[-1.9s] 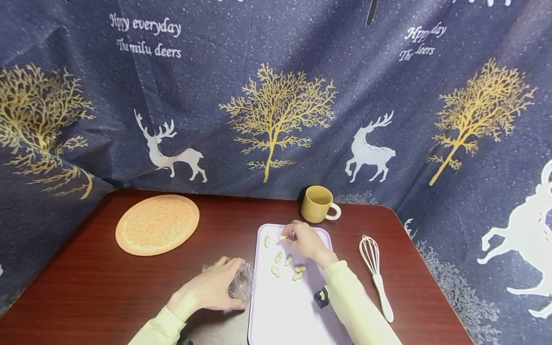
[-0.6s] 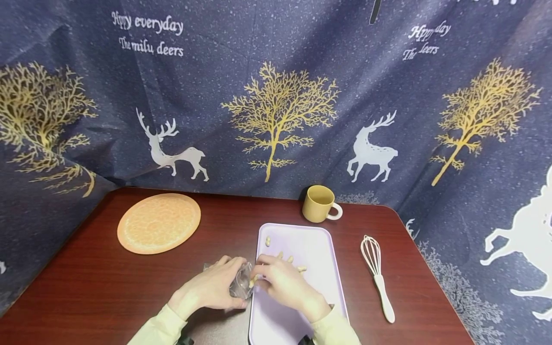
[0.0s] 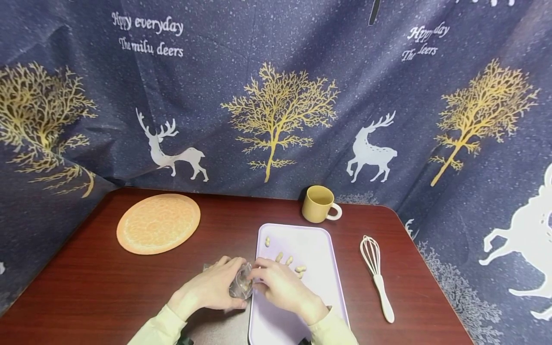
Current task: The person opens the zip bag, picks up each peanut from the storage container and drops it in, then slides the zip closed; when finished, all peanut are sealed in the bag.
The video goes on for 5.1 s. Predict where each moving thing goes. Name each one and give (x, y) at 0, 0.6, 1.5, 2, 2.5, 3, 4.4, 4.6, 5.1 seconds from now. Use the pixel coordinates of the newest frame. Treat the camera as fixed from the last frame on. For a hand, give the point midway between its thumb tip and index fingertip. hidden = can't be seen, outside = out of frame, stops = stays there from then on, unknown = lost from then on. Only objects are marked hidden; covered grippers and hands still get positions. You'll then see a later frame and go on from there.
peanut in shell: (267, 241) (267, 241) (267, 241) (267, 241) (267, 241) (269, 241) (261, 271) (258, 277) (255, 278)
right hand: (249, 285) (249, 286) (260, 266) (270, 238) (266, 244) (266, 244) (258, 275) (255, 282) (252, 282)

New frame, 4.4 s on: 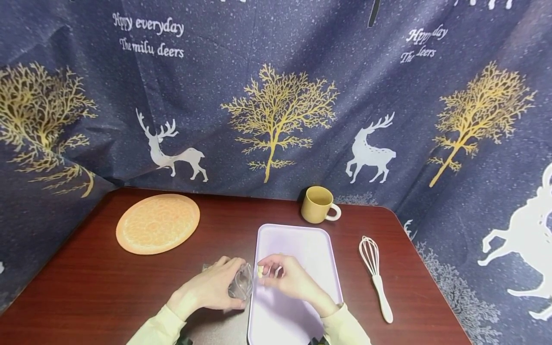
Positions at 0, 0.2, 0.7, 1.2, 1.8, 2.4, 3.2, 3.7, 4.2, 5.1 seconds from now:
peanut in shell: (260, 271) (257, 277) (254, 278) (250, 283) hidden hidden hidden hidden hidden hidden
peanut in shell: (300, 269) (300, 269) (300, 269) (300, 269) (300, 269) (300, 269) (300, 269) (300, 268) (300, 267) (288, 264)
right hand: (257, 275) (254, 282) (251, 282) (250, 284) (250, 285) (265, 275) (306, 266) (302, 270) (302, 270) (289, 267)

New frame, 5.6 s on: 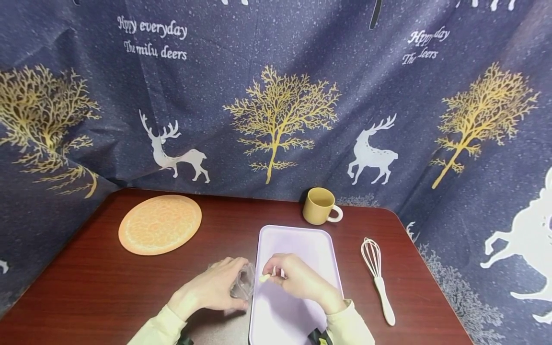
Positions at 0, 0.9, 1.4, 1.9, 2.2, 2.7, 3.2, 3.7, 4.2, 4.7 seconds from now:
peanut in shell: (299, 277) (299, 277) (299, 277) (299, 277) (299, 277) (299, 277) (299, 277) (297, 275) (273, 276) (255, 286)
right hand: (267, 280) (256, 285) (256, 286) (279, 267) (299, 265) (301, 280) (299, 282) (296, 280) (271, 280) (256, 289)

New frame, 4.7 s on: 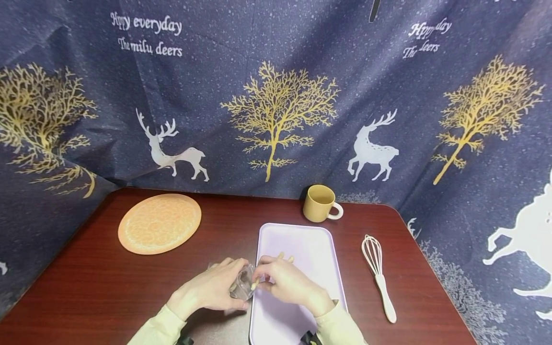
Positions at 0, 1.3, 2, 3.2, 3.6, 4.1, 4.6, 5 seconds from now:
peanut in shell: (291, 259) (291, 259) hidden (291, 259) (291, 259) (289, 255) (266, 270) (257, 279)
right hand: (256, 288) (253, 287) (263, 274) (289, 265) (290, 264) (286, 260) (263, 275) (253, 284)

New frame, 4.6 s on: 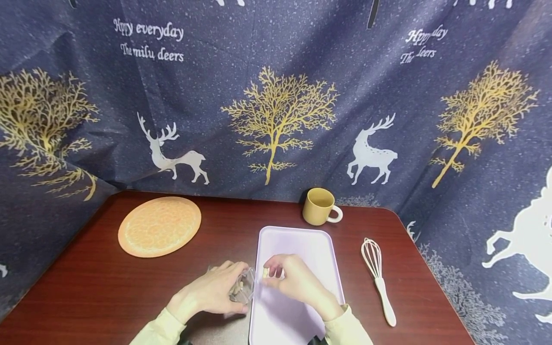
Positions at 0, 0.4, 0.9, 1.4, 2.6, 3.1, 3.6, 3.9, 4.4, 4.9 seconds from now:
peanut in shell: (266, 273) (256, 282) (252, 285) (244, 284) stops
right hand: (263, 278) (253, 287) (253, 288) (252, 288) (279, 258) (281, 259) (279, 263) (280, 262) (281, 260) (271, 268)

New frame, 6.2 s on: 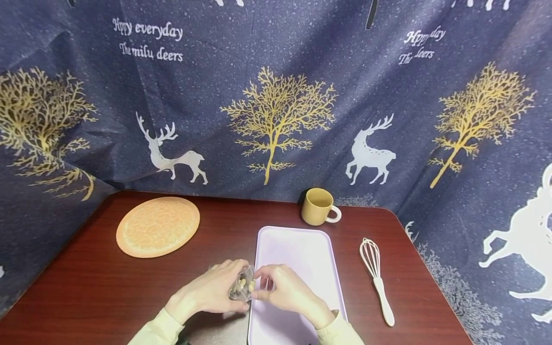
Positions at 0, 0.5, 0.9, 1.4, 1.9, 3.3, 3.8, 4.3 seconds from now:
peanut in shell: (276, 274) (276, 274) (276, 274) (276, 274) (276, 274) (276, 272) (269, 268) (260, 276)
right hand: (251, 290) (252, 290) (252, 288) (270, 271) (278, 272) (274, 278) (267, 275) (256, 283)

